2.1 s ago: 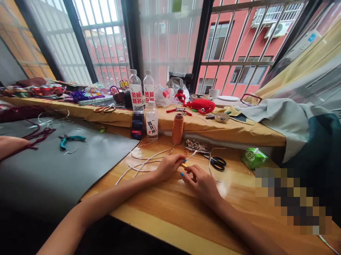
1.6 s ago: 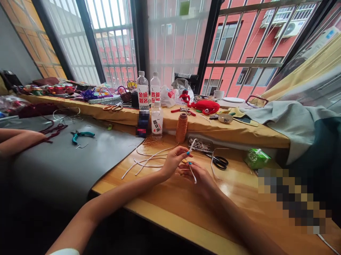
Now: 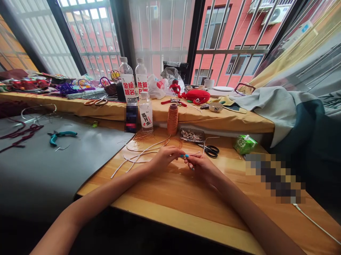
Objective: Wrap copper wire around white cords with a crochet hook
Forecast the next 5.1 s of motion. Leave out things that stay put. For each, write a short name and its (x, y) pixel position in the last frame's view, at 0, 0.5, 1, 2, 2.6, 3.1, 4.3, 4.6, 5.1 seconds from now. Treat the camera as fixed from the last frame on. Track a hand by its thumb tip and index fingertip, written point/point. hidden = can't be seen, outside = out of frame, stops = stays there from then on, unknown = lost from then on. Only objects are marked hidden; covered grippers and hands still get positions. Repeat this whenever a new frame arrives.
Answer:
short folded white cord: (189, 161) (182, 158) (182, 157) (185, 164) (184, 166) (186, 168) (185, 168) (184, 168) (182, 167)
right hand: (186, 157)/(184, 161) (184, 159)/(179, 159) (184, 158)/(179, 159) (183, 160)/(181, 162) (182, 160)/(178, 166) (182, 162)/(180, 169) (183, 161)/(178, 163) stops

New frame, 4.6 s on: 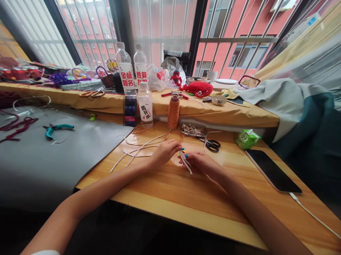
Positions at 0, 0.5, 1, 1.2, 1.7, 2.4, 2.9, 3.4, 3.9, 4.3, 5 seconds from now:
short folded white cord: (185, 162) (183, 162) (184, 162) (185, 162) (180, 153) (183, 151) (184, 157) (182, 157) (181, 158) (180, 160) (185, 162)

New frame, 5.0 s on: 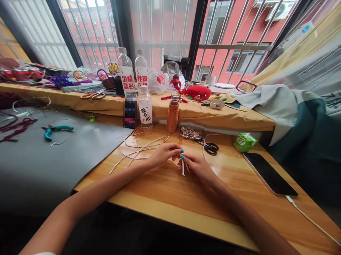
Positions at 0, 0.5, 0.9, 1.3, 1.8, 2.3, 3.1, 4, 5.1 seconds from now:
short folded white cord: (183, 164) (183, 160) (182, 161) (186, 165) (181, 157) (187, 153) (185, 151) (186, 155) (180, 158)
left hand: (182, 151)/(182, 154) (181, 148)/(181, 151) (180, 148)/(179, 152) (181, 153)/(181, 155) (180, 152)/(181, 154) (180, 150)/(181, 151) (180, 151)/(183, 150) (178, 153)/(184, 153) (179, 156)/(178, 161)
right hand: (181, 156)/(176, 162) (183, 156)/(179, 153) (182, 156)/(178, 160) (181, 159)/(179, 163) (181, 160)/(178, 164) (185, 152)/(183, 153) (187, 152)/(186, 150) (189, 158)/(185, 153) (182, 161)/(182, 162)

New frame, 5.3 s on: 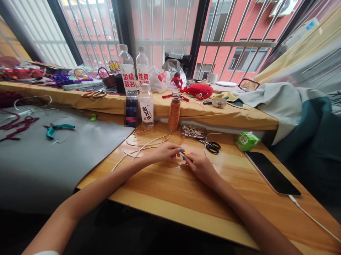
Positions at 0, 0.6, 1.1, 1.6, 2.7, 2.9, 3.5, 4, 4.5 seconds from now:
short folded white cord: (182, 155) (182, 158) (182, 161) (186, 168) (185, 167) (186, 164) stops
bunch of long white cords: (139, 149) (139, 149) (139, 149) (139, 149) (139, 149) (144, 149) (151, 150) (145, 145) (143, 153)
left hand: (181, 150)/(182, 156) (181, 151)/(180, 155) (179, 152)/(179, 158) (180, 153)/(179, 156) (181, 149)/(179, 156) (170, 136)/(169, 140) (155, 135)/(154, 136) (169, 149)/(163, 138) (152, 147)/(153, 147)
right hand: (186, 158)/(181, 160) (184, 157)/(182, 164) (182, 161)/(183, 170) (180, 160)/(180, 169) (179, 160)/(178, 164) (181, 157)/(179, 162) stops

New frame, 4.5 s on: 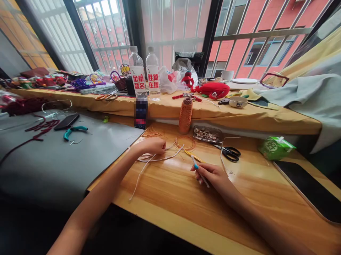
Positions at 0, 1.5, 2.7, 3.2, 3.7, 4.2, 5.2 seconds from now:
short folded white cord: (199, 171) (199, 172) (196, 173) (197, 173) (199, 172) (218, 167) (208, 165)
bunch of long white cords: (152, 157) (136, 146) (136, 153) stops
thin copper wire: hidden hidden (186, 135) (182, 113) (178, 88) (204, 131) (202, 161)
left hand: (161, 151)/(162, 151) (174, 142)/(174, 144) (188, 133)/(187, 134) (180, 112)/(181, 111) (177, 83)/(179, 82) (200, 122)/(200, 121) (217, 155)/(210, 163)
right hand: (195, 166)/(192, 172) (194, 169)/(190, 174) (194, 171)/(192, 178) (194, 170)/(193, 178) (196, 168)/(192, 175) (217, 167)/(209, 170) (208, 163)/(201, 170)

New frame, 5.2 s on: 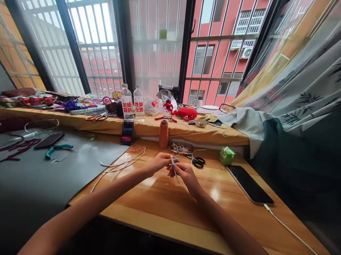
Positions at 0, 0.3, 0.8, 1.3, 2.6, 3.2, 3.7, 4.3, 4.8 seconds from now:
left hand: (179, 159)/(176, 167) (170, 157)/(174, 158) (175, 164)/(176, 167) (174, 163)/(174, 164) (170, 169)/(169, 171) (173, 170)/(177, 172) (169, 170)/(169, 172) (171, 169)/(172, 172) (172, 170)/(174, 174)
right hand: (173, 166)/(170, 172) (178, 161)/(176, 167) (175, 167)/(173, 173) (175, 166)/(172, 171) (178, 170)/(177, 175) (179, 161)/(180, 171) (175, 172)/(176, 179) (174, 169)/(176, 177) (178, 165)/(176, 171)

